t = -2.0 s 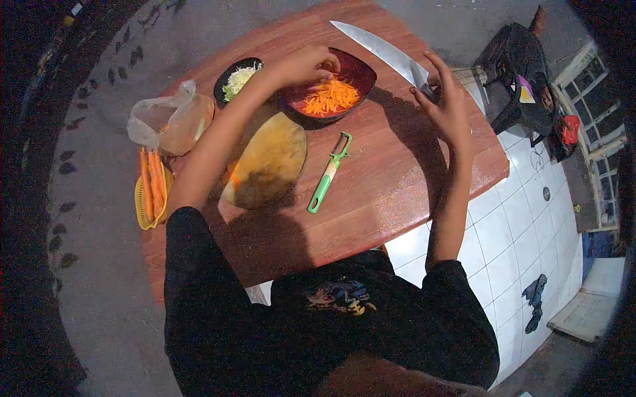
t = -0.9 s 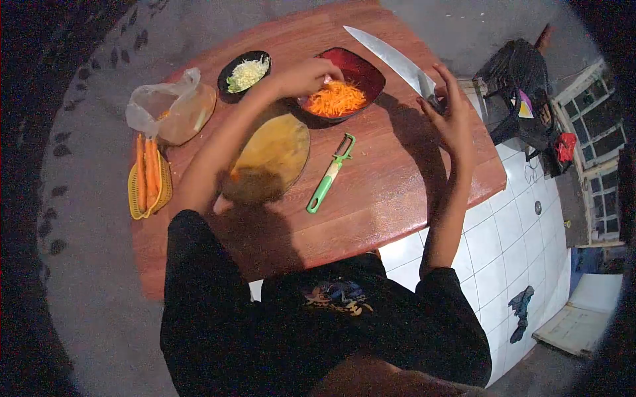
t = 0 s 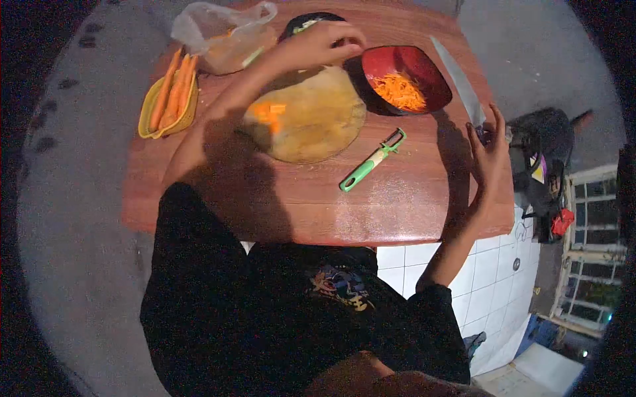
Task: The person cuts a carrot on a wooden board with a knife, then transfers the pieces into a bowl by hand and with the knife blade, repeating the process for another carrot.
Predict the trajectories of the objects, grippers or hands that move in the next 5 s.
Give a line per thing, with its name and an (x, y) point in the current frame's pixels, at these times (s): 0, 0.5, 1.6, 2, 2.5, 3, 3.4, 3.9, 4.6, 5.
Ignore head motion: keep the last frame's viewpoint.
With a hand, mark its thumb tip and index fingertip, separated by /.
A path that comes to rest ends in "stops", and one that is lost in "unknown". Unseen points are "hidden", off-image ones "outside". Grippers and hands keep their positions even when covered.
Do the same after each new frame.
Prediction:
large kitchen knife: (474, 110) (466, 105) (438, 95) (336, 132) (311, 126) (307, 129) (309, 116) (310, 127) (307, 115) (305, 113)
carrot piece: (275, 109) (277, 107) (305, 113) (304, 116) (300, 116) (300, 118) hidden hidden hidden hidden
left hand: (357, 50)/(363, 45) (274, 116)/(280, 97) (304, 112)/(315, 93) (306, 121)/(317, 104) (305, 118)/(306, 102) (304, 120)/(305, 109) (304, 114)/(301, 109) (304, 115)/(306, 106) unknown
right hand: (470, 129)/(490, 108) (468, 125)/(485, 103) (437, 114)/(448, 96) (340, 153)/(347, 133) (314, 175)/(321, 141) (312, 176)/(313, 148) (306, 156)/(314, 133) (291, 159)/(301, 134) (290, 147)/(299, 118) (291, 149)/(298, 117)

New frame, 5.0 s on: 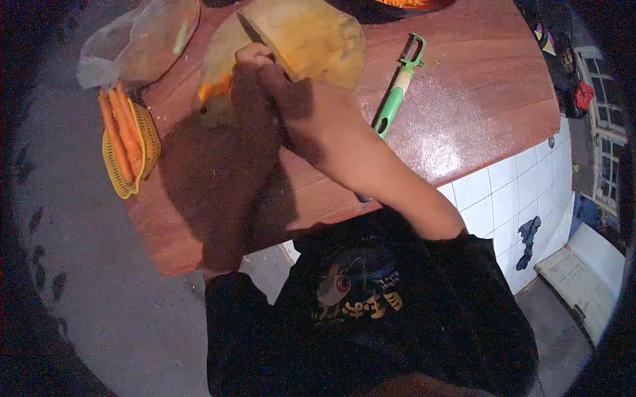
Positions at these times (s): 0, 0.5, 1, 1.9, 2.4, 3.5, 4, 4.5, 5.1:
large kitchen knife: (280, 66) (283, 67) (278, 68) (273, 65) (270, 70) (266, 68) (265, 67) (264, 66) (265, 51)
right hand: (286, 121)/(274, 76) (281, 116)/(266, 69) (275, 125)/(258, 82) (262, 115)/(257, 76) (261, 110)/(251, 77) (264, 119)/(257, 82) (262, 129)/(257, 85) (259, 126)/(257, 86) (276, 95)/(275, 59)

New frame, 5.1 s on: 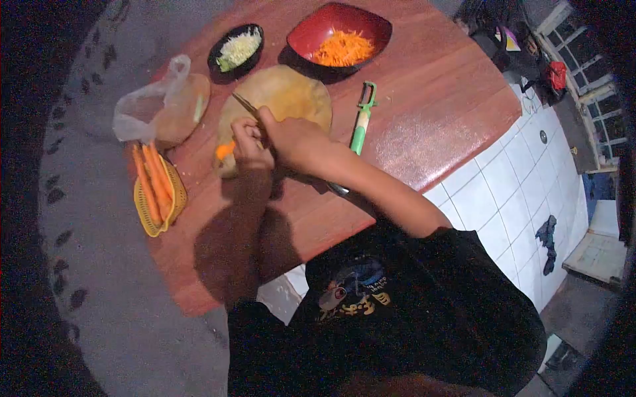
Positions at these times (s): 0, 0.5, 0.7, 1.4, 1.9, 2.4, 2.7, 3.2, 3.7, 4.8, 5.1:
large kitchen knife: (260, 117) (332, 30) (378, 2) (387, 3) (377, 14) (366, 30) (367, 28) (386, 15) (400, 2) (375, 31) (376, 33)
small bunch of carrot strips: hidden (278, 127) (278, 127) (273, 140) (276, 141) (258, 131) (276, 50) (299, 14) (318, 36) hidden hidden
clump of thin carrot strips: hidden (316, 25) outside outside (372, 7) (364, 22) (366, 22) (383, 8) outside (367, 23) (340, 17)
left hand: (265, 133)/(251, 123) (268, 130)/(259, 121) (268, 132)/(264, 117) (281, 163)/(278, 134) (274, 157)/(279, 137) (261, 136)/(259, 123) (276, 59)/(274, 53) (299, 16)/(295, 11) (317, 30)/(312, 27) (364, 26)/(362, 18) (348, 13)/(342, 7)
right hand: (272, 147)/(268, 122) (365, 54)/(343, 25) (395, 21)/(385, 2) (410, 22)/(401, 10) (405, 25)/(395, 14) (388, 54)/(381, 24) (387, 60)/(386, 27) (403, 46)/(401, 14) (425, 16)/(411, 1) (385, 53)/(378, 31) (388, 52)/(380, 32)

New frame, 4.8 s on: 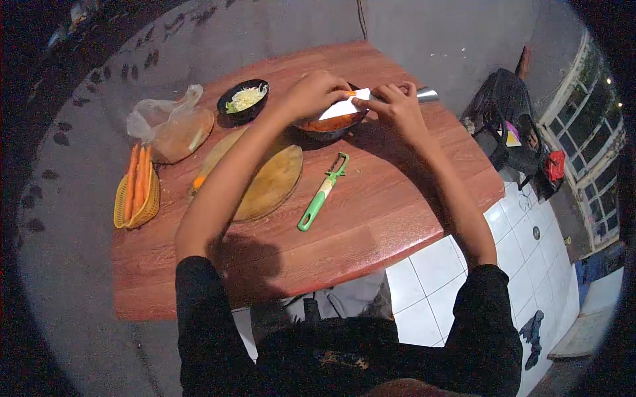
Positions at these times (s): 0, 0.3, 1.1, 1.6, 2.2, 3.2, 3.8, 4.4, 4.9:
large kitchen knife: (356, 102) (353, 102) (362, 97) (357, 102) (357, 104) (365, 88) (388, 83) (401, 84) (396, 88)
clump of thin carrot strips: (351, 94) (329, 86) hidden hidden hidden hidden hidden hidden hidden
left hand: (347, 96)/(349, 91) (336, 83)/(333, 78) (330, 90)/(319, 83) (321, 87)/(325, 75) (318, 83)/(332, 66) (225, 182)/(231, 166) (237, 190)/(245, 169) (325, 108)/(329, 83) (312, 115)/(321, 87)
right hand: (363, 125)/(358, 102) (363, 122)/(356, 101) (371, 118)/(365, 97) (373, 118)/(365, 100) (372, 114)/(361, 101) (393, 103)/(378, 86) (411, 105)/(402, 81) (417, 105)/(410, 87) (417, 104)/(405, 88)

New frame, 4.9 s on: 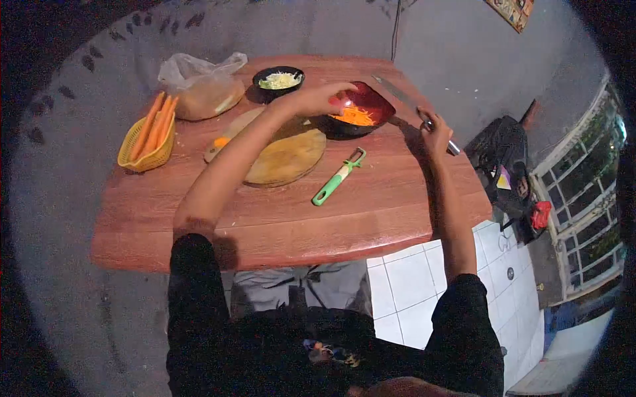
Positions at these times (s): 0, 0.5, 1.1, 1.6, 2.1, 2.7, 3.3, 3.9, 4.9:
large kitchen knife: (415, 107) (408, 109) (407, 112) (413, 111) (415, 111) (433, 99) (304, 133) (281, 142) (282, 157)
carrot piece: (222, 142) (222, 142) (241, 147) (245, 147) (240, 140) (280, 151) (280, 145) hidden (284, 155)
left hand: (344, 109)/(358, 87) (246, 124)/(257, 106) (238, 149)/(247, 134) (239, 152)/(248, 134) (231, 134)/(236, 123) (278, 149)/(276, 146) (280, 150)/(279, 144) (276, 158)/(277, 149) (277, 168)/(275, 160)
right hand: (430, 124)/(423, 108) (421, 122)/(416, 108) (422, 128)/(416, 113) (423, 130)/(422, 114) (424, 128)/(423, 112) (432, 110)/(434, 95) (310, 154)/(320, 137) (300, 186)/(290, 147) (279, 181)/(275, 161)

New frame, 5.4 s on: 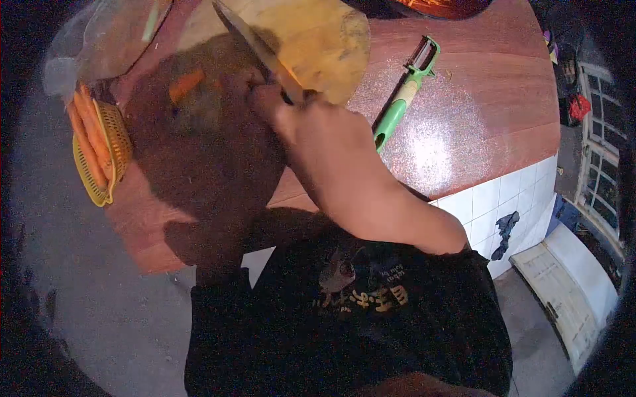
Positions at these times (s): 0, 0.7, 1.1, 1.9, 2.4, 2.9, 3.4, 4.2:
large kitchen knife: (285, 82) (279, 79) (278, 81) (275, 86) (278, 93) (263, 80) (256, 77) (250, 79)
carrot piece: (290, 74) (287, 74) (288, 80) (285, 81) (286, 83) (282, 80) (278, 79) (276, 80)
left hand: (283, 105)/(276, 95) (263, 115)/(254, 105) (249, 163)/(238, 153) (264, 117)/(254, 104) (253, 119)/(241, 105) (238, 117)/(224, 102) (240, 134)/(225, 117) (223, 126)/(205, 109)
right hand: (300, 133)/(281, 99) (296, 136)/(278, 109) (288, 158)/(285, 131) (287, 143)/(282, 134) (281, 141)/(285, 139) (273, 139)/(260, 107) (267, 145)/(251, 114) (253, 138)/(262, 128)

